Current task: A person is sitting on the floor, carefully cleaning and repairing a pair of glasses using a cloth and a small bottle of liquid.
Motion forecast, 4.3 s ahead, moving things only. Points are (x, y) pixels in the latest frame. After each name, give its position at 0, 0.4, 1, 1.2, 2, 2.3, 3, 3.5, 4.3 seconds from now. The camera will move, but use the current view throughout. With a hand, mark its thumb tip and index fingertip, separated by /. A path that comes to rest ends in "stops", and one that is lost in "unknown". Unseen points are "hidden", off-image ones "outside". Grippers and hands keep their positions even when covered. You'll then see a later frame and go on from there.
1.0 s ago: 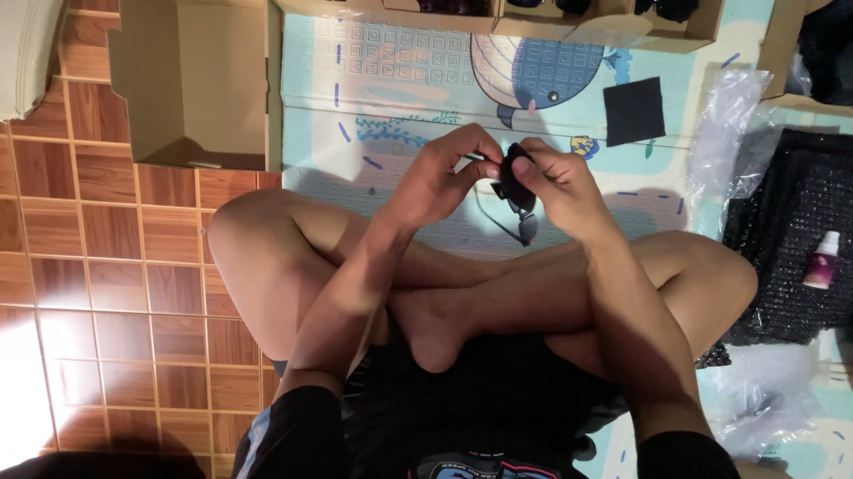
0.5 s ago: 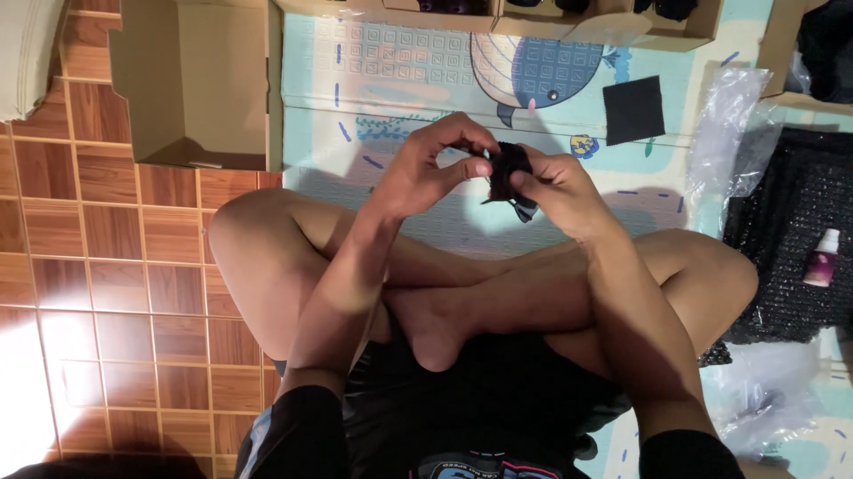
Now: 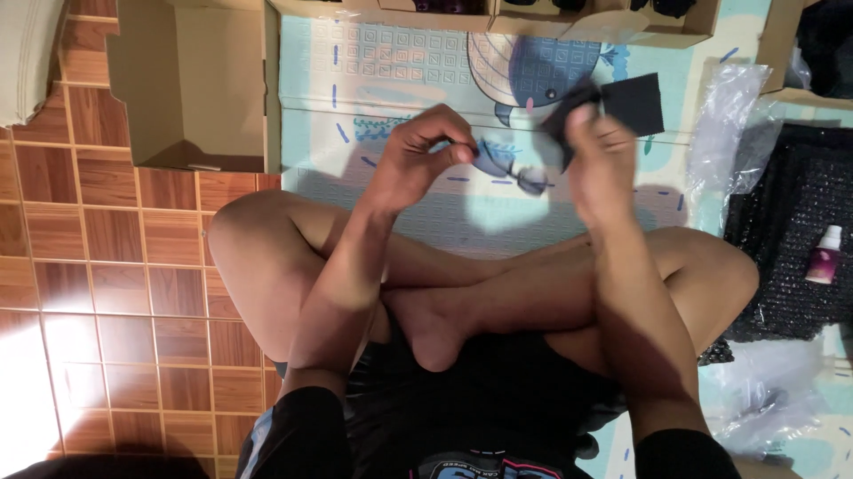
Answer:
thin-framed sunglasses: (509, 172) (496, 129) (530, 137) (530, 137) (546, 138) (557, 150) (546, 144) stops
black cleaning cloth: (565, 120) (547, 124) (563, 115) (569, 116) (575, 110) (586, 123) (582, 120) (578, 113) (578, 107)
left hand: (475, 152)/(473, 152) (468, 137)/(464, 132) (507, 169)/(504, 167) (506, 164)/(503, 164) (514, 170)/(511, 169) (518, 174)/(520, 182) (513, 170)/(512, 162) (499, 154)/(497, 149) (513, 167)/(513, 168)
right hand: (574, 114)/(567, 137) (570, 107)/(567, 134) (594, 117)/(589, 125) (635, 89)/(593, 106) (592, 108)/(587, 100) (625, 97)/(598, 103) (585, 104)/(580, 98) (592, 113)/(582, 110) (590, 127)/(590, 128)

